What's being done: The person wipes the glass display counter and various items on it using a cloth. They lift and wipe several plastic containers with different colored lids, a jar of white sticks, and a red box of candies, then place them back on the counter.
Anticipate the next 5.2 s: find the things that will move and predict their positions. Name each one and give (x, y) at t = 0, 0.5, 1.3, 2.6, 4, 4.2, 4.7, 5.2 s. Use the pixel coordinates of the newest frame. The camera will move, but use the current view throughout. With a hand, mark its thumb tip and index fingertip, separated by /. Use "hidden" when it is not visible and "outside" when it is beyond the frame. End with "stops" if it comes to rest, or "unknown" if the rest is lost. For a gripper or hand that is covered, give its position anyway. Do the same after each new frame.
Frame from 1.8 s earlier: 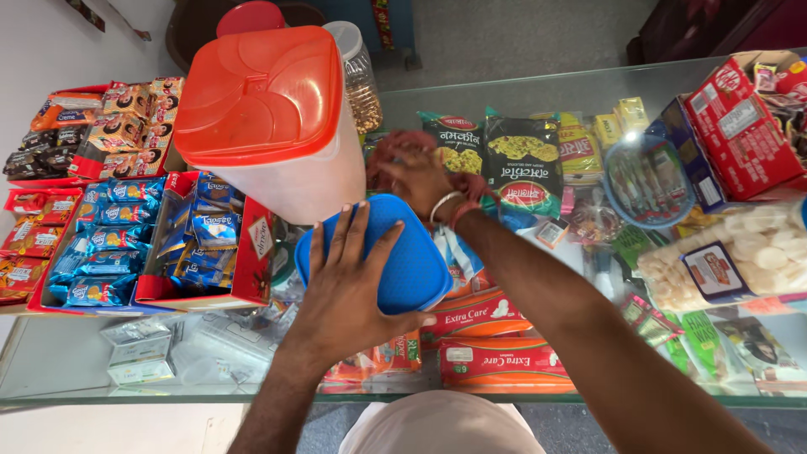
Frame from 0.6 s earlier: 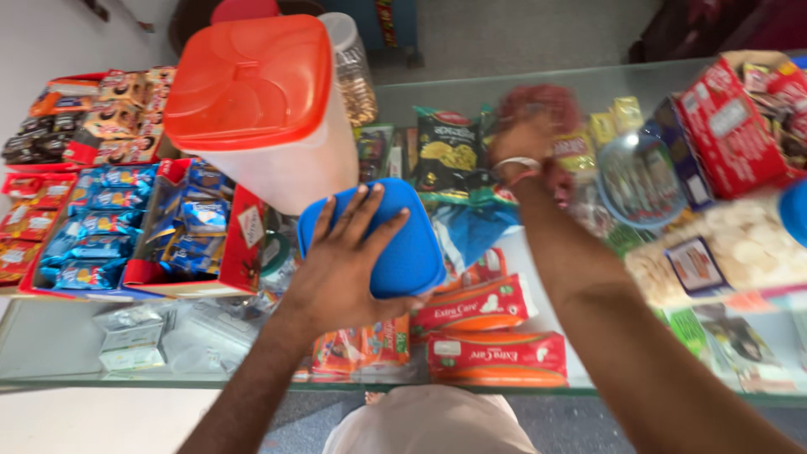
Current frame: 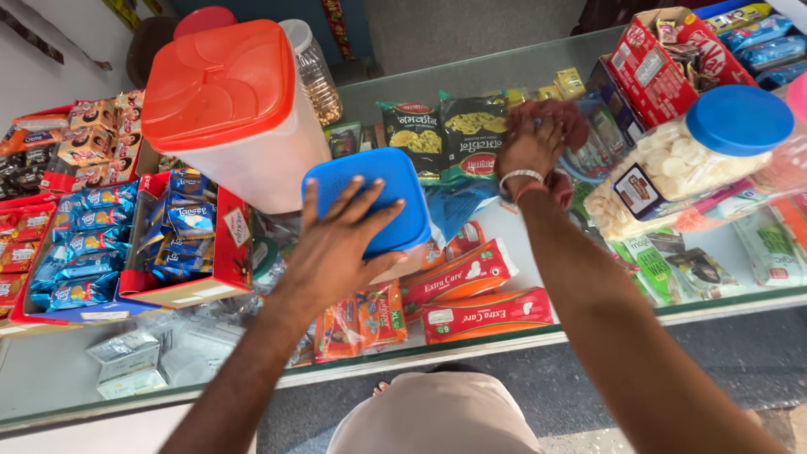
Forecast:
reddish-brown cloth: (550, 136) (498, 221) (504, 217) (416, 253) (308, 297) (299, 280) (482, 230) (379, 280)
rectangular container with blue lid: (369, 214) (365, 205) (379, 57) (368, 93) stops
left hand: (398, 261)/(394, 199) (378, 242)/(332, 203) (389, 71)/(357, 47) (386, 225)/(384, 219) (279, 345)/(265, 304) (296, 325)/(267, 294) (474, 275)/(457, 227) (388, 361)/(363, 318)
right hand: (511, 130)/(527, 110) (468, 239)/(466, 211) (475, 239)/(476, 210) (371, 282)/(369, 243) (295, 324)/(279, 296) (286, 304)/(267, 276) (463, 229)/(472, 210) (343, 312)/(348, 271)

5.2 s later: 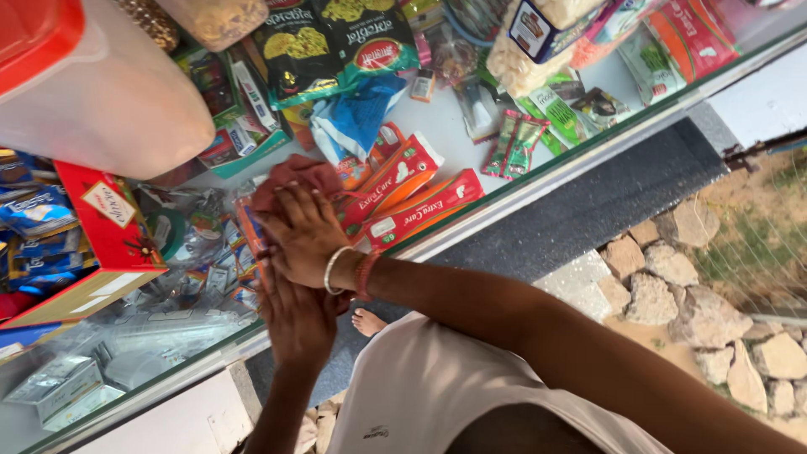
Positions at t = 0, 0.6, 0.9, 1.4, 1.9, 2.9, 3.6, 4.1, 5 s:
reddish-brown cloth: (298, 208) (457, 117) (444, 145) (448, 75) (511, 159) (487, 124) (372, 10) (428, 76) (449, 66)
blue-lidded jar of white sticks: (542, 35) (542, 35) (542, 35) (542, 35) outside (375, 83) (397, 25) (386, 119) (397, 106)
left hand: (335, 285)/(295, 252) (491, 207)/(446, 156) (406, 186)/(403, 173) (426, 131)/(385, 90) outside (410, 73)/(345, 34) (388, 102)/(360, 55) (411, 113)/(344, 45) (421, 125)/(352, 47)
right hand: (271, 253)/(260, 209) (436, 152)/(432, 133) (410, 169)/(400, 141) (404, 108)/(400, 67) (464, 125)/(474, 96) (458, 170)/(466, 115) (366, 160)/(315, 114) outside outside

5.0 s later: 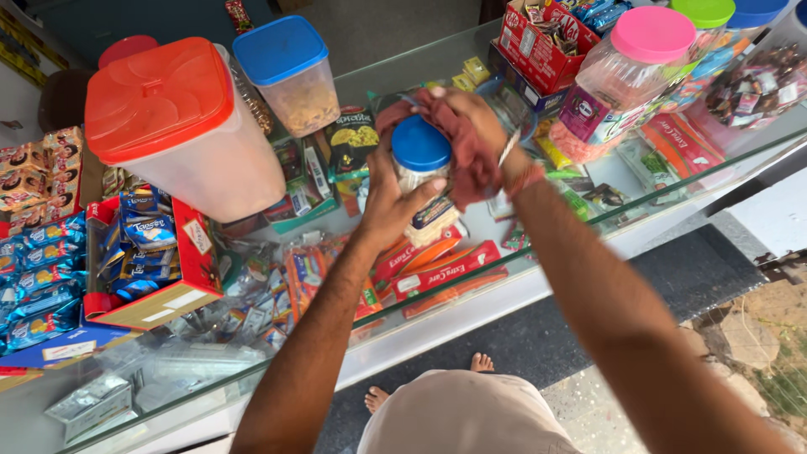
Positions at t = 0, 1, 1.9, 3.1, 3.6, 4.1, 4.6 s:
reddish-brown cloth: (460, 145) (464, 207) (469, 221) (475, 209) (492, 221) (498, 197) (470, 214)
blue-lidded jar of white sticks: (424, 177) (442, 173) (451, 176) (449, 178) (463, 178) (462, 188) (447, 174)
left hand: (438, 184)/(393, 131) (461, 189)/(429, 129) (465, 174)/(451, 122) (488, 186)/(426, 137) (469, 186)/(443, 128) (467, 191)/(446, 137) (478, 178)/(438, 153)
right hand: (443, 93)/(429, 73) (489, 158)/(472, 150) (496, 163)/(471, 161) (502, 180)/(491, 160) (504, 157)/(483, 159) (477, 137)/(461, 140) (496, 188)/(484, 168)

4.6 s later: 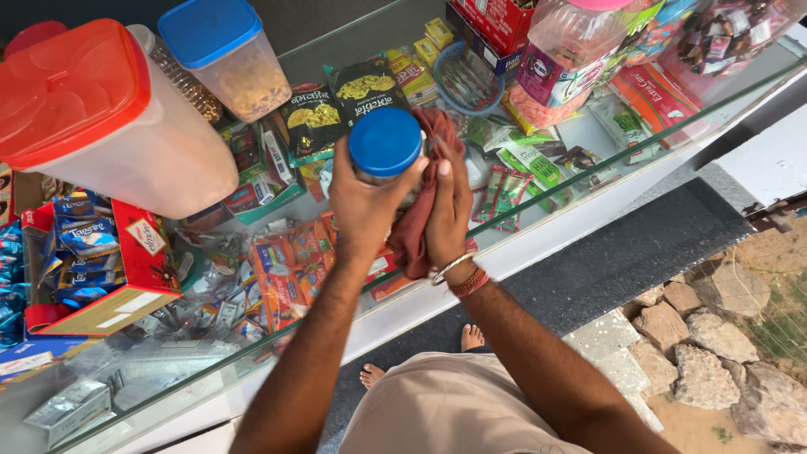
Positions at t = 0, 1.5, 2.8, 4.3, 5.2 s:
reddish-brown cloth: (422, 202) (313, 269) (479, 157) (478, 155) (479, 149)
rectangular container with blue lid: (227, 57) (227, 57) (227, 57) (227, 57) (218, 34)
blue-lidded jar of white sticks: (386, 164) (171, 88) (253, 115) (216, 110) (214, 108)
left hand: (420, 165)/(377, 140) (143, 40)/(95, 39) (265, 86)/(218, 60) (199, 93)/(201, 36) (280, 77)/(271, 42)
right hand: (446, 173)/(436, 151) (282, 325)/(256, 303) (449, 164)/(447, 143) stops

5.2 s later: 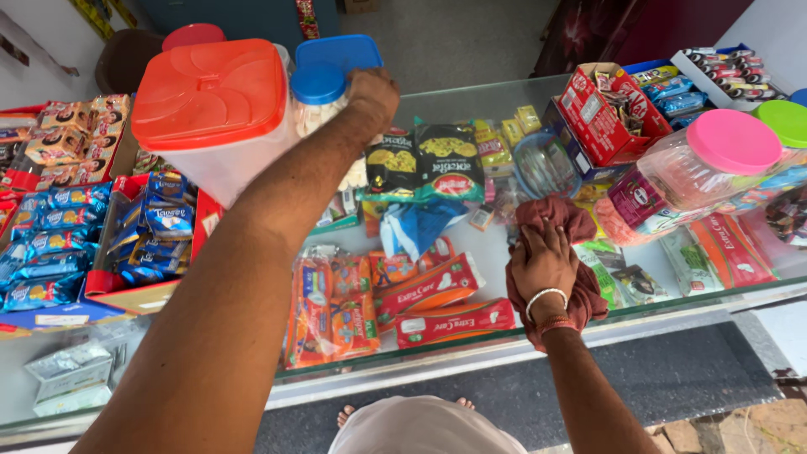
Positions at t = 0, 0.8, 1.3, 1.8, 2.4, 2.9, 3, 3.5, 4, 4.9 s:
reddish-brown cloth: (555, 246) (535, 268) (311, 307) (294, 266) (477, 235) (470, 240) (494, 234) (532, 230) (540, 229) (563, 241)
pink-lidded candy jar: (681, 179) (681, 179) (681, 179) (681, 179) (681, 179) (681, 179) (681, 179) (740, 162) (729, 163) (517, 180)
left hand: (385, 117)/(388, 84) (497, 313)/(488, 274) (289, 320)/(268, 302) (295, 272)/(270, 250) (490, 250)/(469, 216) (489, 263)/(461, 232) (513, 256)/(485, 223) (702, 207)/(643, 136) (698, 200)/(656, 120) (505, 202)/(450, 138)
right hand: (520, 245)/(526, 227) (537, 250)/(532, 228) (290, 324)/(284, 297) (274, 283)/(268, 250) (461, 247)/(464, 216) (448, 260)/(447, 231) (472, 252)/(472, 222) (509, 252)/(521, 220) (516, 252)/(525, 216) (530, 259)/(574, 216)

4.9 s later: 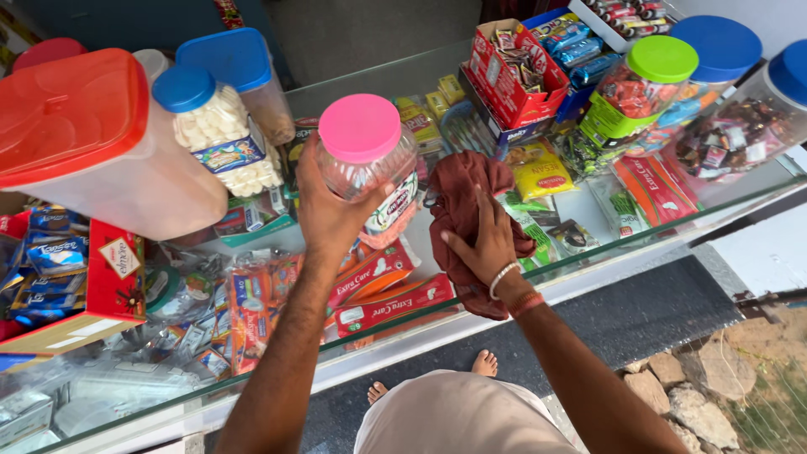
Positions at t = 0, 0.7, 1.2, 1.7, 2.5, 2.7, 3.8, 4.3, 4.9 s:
reddish-brown cloth: (473, 214) (430, 181) (369, 147) (395, 175) (389, 180) (387, 194) (403, 171) (407, 137) (423, 186)
pink-lidded candy jar: (368, 166) (376, 177) (380, 199) (367, 179) (370, 172) (365, 164) (372, 197) (387, 173) (384, 171)
left hand: (389, 188)/(314, 133) (382, 185)/(337, 133) (394, 202)/(337, 150) (375, 204)/(331, 149) (376, 192)/(334, 143) (358, 189)/(334, 145) (364, 185)/(349, 148) (390, 194)/(348, 133) (393, 197)/(358, 136)
right hand: (446, 237)/(479, 187) (417, 192)/(423, 164) (340, 128)/(330, 107) (330, 212)/(350, 143) (372, 143)/(393, 115) (349, 177)/(377, 127) (329, 171)/(358, 124) (371, 111)/(365, 105) (418, 168)/(435, 128)

